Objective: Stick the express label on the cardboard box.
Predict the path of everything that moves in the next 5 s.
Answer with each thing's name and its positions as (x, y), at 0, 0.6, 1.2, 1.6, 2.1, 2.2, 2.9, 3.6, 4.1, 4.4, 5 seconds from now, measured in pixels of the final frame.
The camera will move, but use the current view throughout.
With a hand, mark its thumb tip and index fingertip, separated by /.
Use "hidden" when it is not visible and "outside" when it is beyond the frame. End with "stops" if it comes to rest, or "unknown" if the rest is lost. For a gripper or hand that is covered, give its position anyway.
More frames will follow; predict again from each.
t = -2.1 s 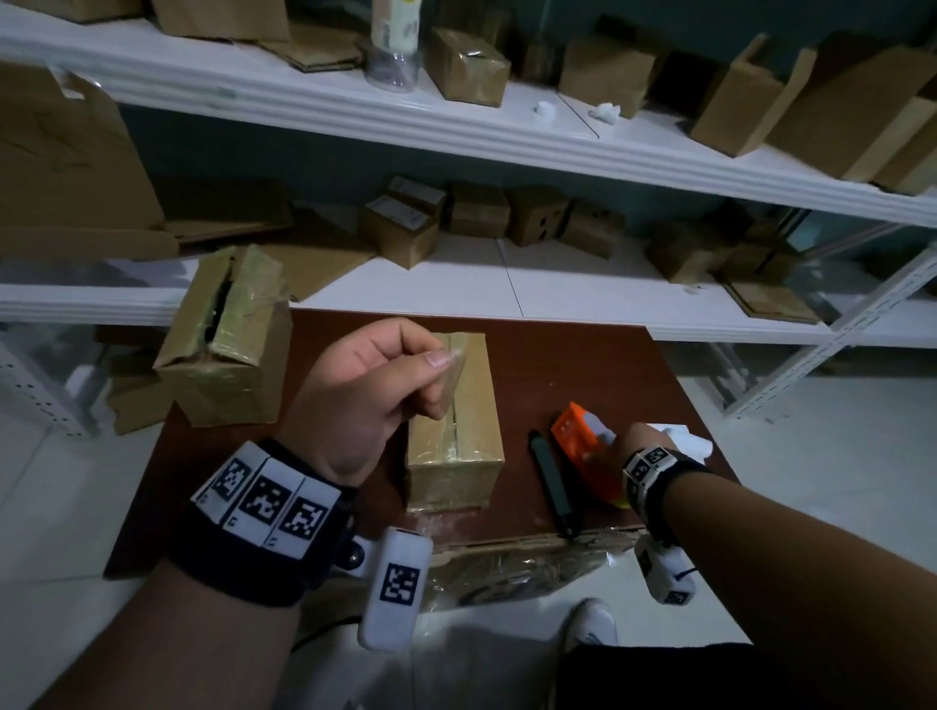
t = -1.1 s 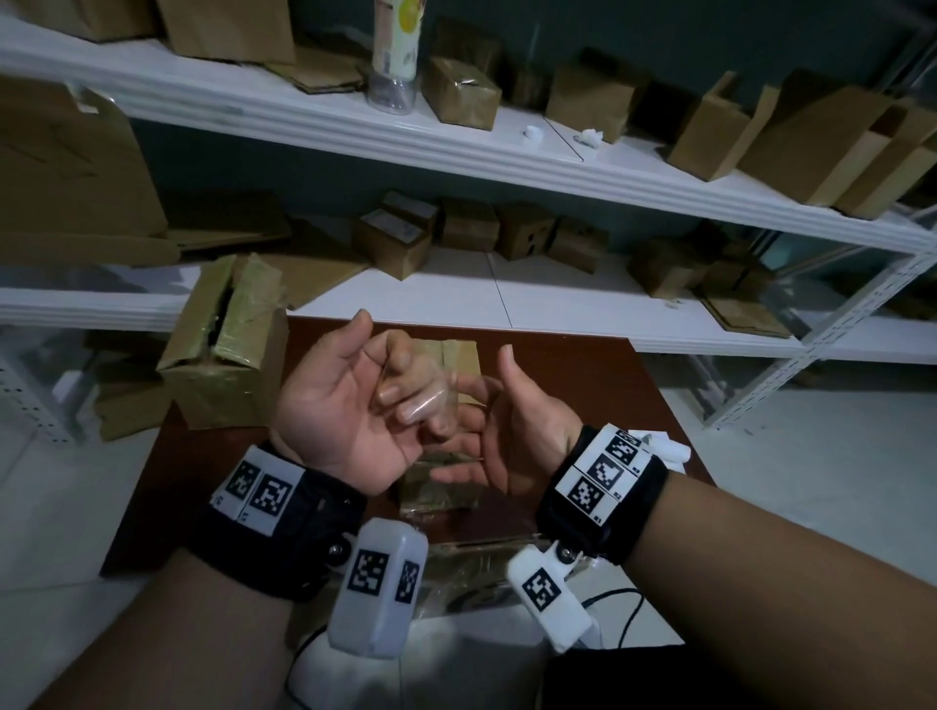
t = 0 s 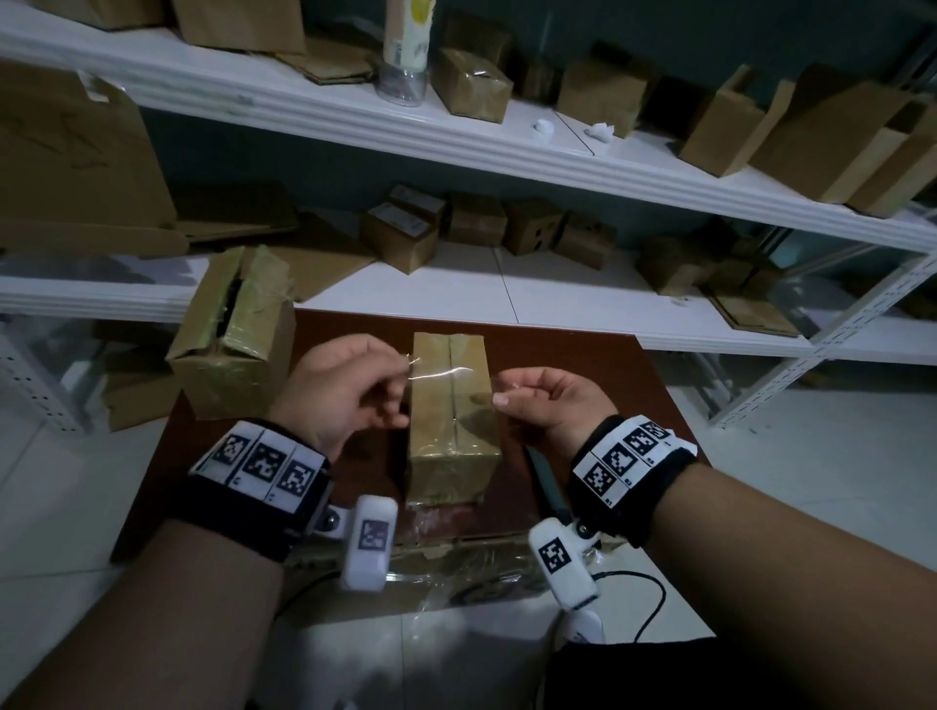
small taped cardboard box: (452, 417) (452, 417) (452, 417) (452, 417) (452, 417) (452, 417) (452, 417) (467, 378) (461, 375) (464, 374) (470, 377)
clear tape strip: (449, 379) (455, 451) (455, 449) (453, 441) (454, 437) (460, 437) (447, 432) (459, 428) (451, 423) stops
left hand: (405, 360)/(402, 377) (416, 465)/(403, 442) (413, 449)/(396, 412) (403, 424)/(400, 438) (396, 416)/(375, 428) (369, 394)/(353, 415) (380, 379)/(384, 373) (433, 404)/(410, 363) (438, 390)/(406, 363) (435, 393)/(406, 365) (460, 422)/(404, 361)
right hand: (494, 410)/(499, 384) (500, 453)/(517, 435) (501, 453)/(518, 453) (504, 437)/(511, 448) (501, 426)/(502, 447) (513, 418)/(519, 428) (496, 413)/(483, 420) (520, 408)/(500, 428) (476, 380)/(485, 371) (464, 400)/(482, 380) (472, 401)/(481, 377)

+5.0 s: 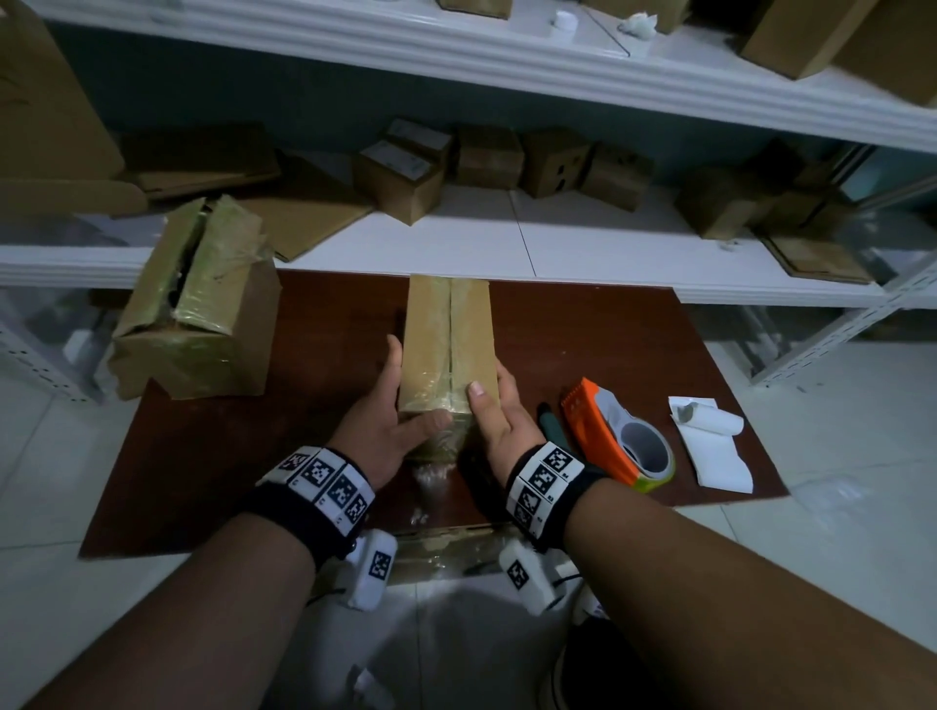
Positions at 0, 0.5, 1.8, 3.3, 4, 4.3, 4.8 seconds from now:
small taped cardboard box: (448, 366) (446, 365) (448, 367) (434, 408) (450, 398) stops
orange tape dispenser: (618, 435) (618, 435) (618, 435) (618, 435) (600, 434) (594, 421) (631, 343)
left hand: (455, 407)/(390, 331) (425, 377)/(398, 342) (411, 370)/(398, 341) (416, 407)/(353, 347) (429, 393)/(390, 341) (415, 366)/(380, 327) (410, 331)/(398, 326)
right hand: (470, 381)/(484, 349) (477, 380)/(481, 356) (479, 405)/(493, 347) (517, 406)/(519, 417) (580, 404)/(601, 422) (582, 437)/(606, 406) (638, 281)/(635, 300)

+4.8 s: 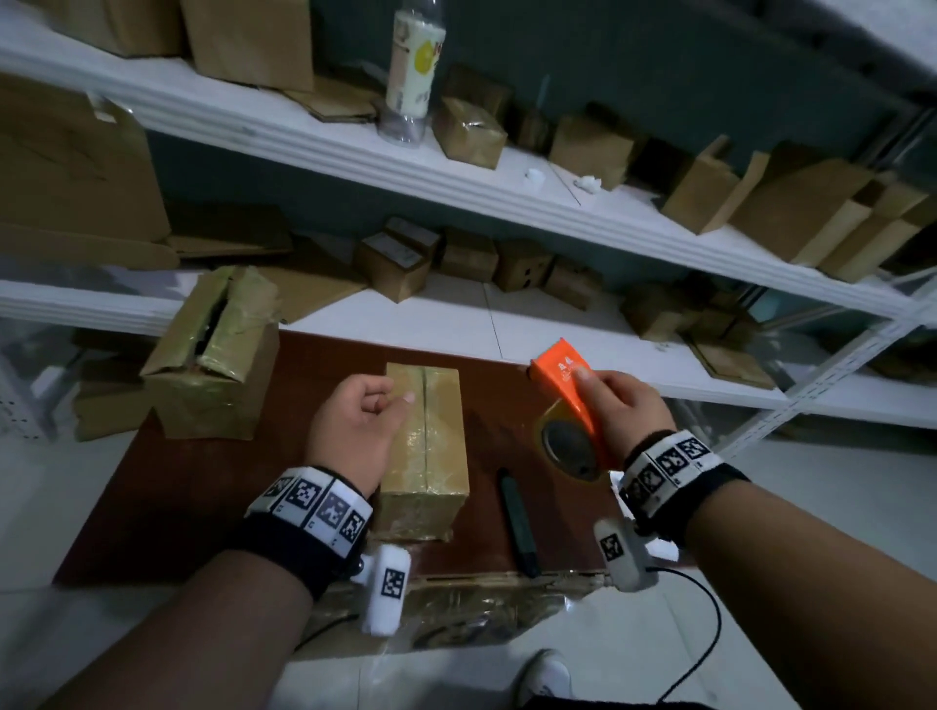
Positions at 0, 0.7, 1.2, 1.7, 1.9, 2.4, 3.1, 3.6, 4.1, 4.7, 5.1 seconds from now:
orange tape dispenser: (568, 410) (460, 448) (529, 436) (585, 476) (569, 499) stops
clear tape strip: hidden (409, 422) (448, 421) (465, 472) (446, 474) (480, 475) (428, 496) (424, 479) (429, 475) (417, 474) (414, 477)
left hand: (406, 391)/(396, 386) (400, 398)/(402, 421) (395, 386)/(395, 403) (430, 418)/(429, 431) (439, 446)/(428, 447) (446, 450)/(441, 450) (388, 504)/(372, 496) (388, 480)/(367, 447) (382, 480)/(381, 487) (411, 438)/(370, 415) (389, 442)/(377, 421)
right hand: (578, 369)/(577, 383) (462, 431)/(484, 421) (512, 422)/(550, 414) (587, 464)/(605, 478) (548, 486)/(588, 496) (541, 417)/(537, 427) (476, 500)/(494, 506) (473, 486)/(479, 494) (474, 462)/(475, 494) (427, 436)/(450, 421) (446, 439)/(453, 421)

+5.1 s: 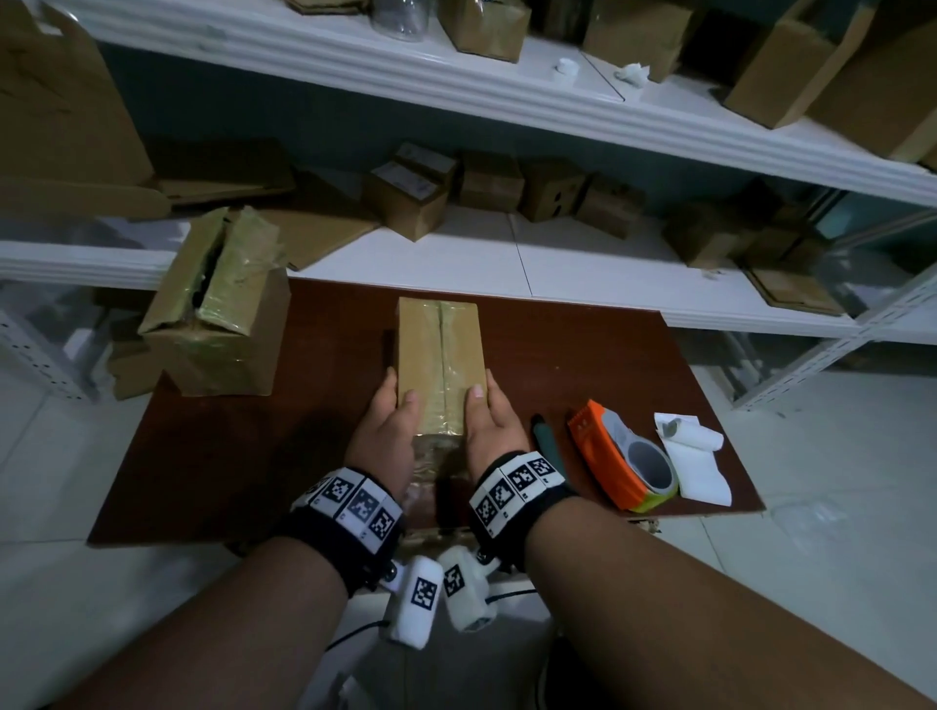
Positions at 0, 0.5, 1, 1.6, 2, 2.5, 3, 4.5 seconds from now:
small taped cardboard box: (441, 384) (441, 387) (442, 386) (441, 385) (440, 386) (442, 384) (442, 385) (457, 394)
left hand: (410, 394)/(397, 371) (421, 383)/(395, 354) (415, 384)/(396, 354) (413, 390)/(396, 354) (382, 423)/(371, 369) (438, 395)/(394, 358) (459, 441)/(391, 363) (419, 378)/(401, 384)
right hand: (473, 388)/(480, 367) (446, 400)/(480, 365) (423, 438)/(480, 369) (465, 392)/(471, 380) (469, 389)/(479, 388) (466, 393)/(471, 394) (460, 387)/(462, 395) (485, 384)/(500, 381)

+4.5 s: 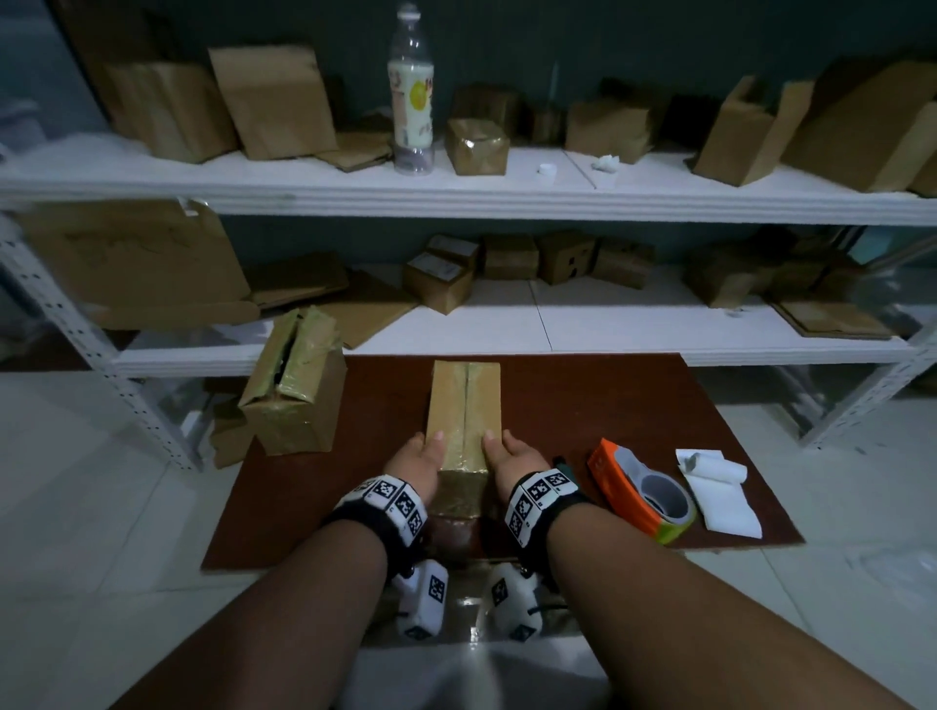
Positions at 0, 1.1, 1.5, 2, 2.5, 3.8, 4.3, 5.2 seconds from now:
small taped cardboard box: (464, 435) (493, 448) (496, 440) (490, 434) (495, 458) (514, 420) stops
orange tape dispenser: (641, 490) (641, 490) (641, 490) (641, 490) (641, 490) (707, 502) (782, 502) (782, 502)
left hand: (437, 426)/(428, 434) (465, 435)/(454, 429) (536, 430)/(488, 409) (502, 448)/(462, 411) (481, 483)/(453, 443) (675, 486)/(676, 453) (750, 473)/(743, 452) (744, 485)/(745, 463)
right hand: (486, 426)/(506, 425) (659, 441)/(641, 449) (662, 433)/(652, 442) (725, 454)/(714, 465) (680, 454)/(668, 459) (777, 499)/(776, 504) (773, 492)/(754, 485) (777, 484)/(764, 489)

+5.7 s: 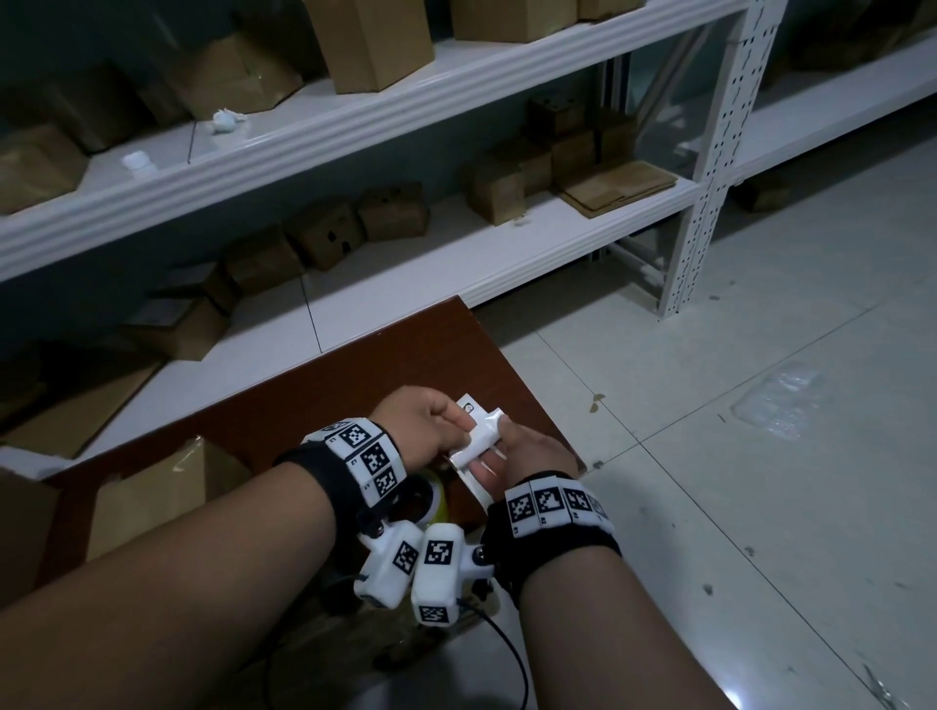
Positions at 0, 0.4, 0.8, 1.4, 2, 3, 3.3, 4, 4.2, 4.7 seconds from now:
white express label: (477, 438) (467, 435) (462, 441) (466, 442) (400, 412) (221, 440) (169, 522) (61, 608) (66, 572) (71, 548)
white label backing sheets: (477, 471) (469, 468) (463, 470) (464, 470) (465, 443) (482, 456) stops
left hand: (469, 442)/(469, 434) (469, 454)/(456, 429) (470, 458)/(453, 426) (458, 451)/(452, 434) (369, 407)/(362, 394) (210, 463)/(179, 447) (128, 598)/(119, 516) (5, 580)/outside (10, 546)/outside (20, 513)/(4, 516)
right hand: (491, 427)/(487, 431) (475, 410)/(472, 434) (459, 411)/(460, 434) (477, 429)/(468, 442) (506, 436)/(504, 442) (334, 424)/(325, 451) (179, 460)/(182, 505) (59, 579)/(79, 609) (65, 586)/(76, 593) (108, 575)/(128, 585)

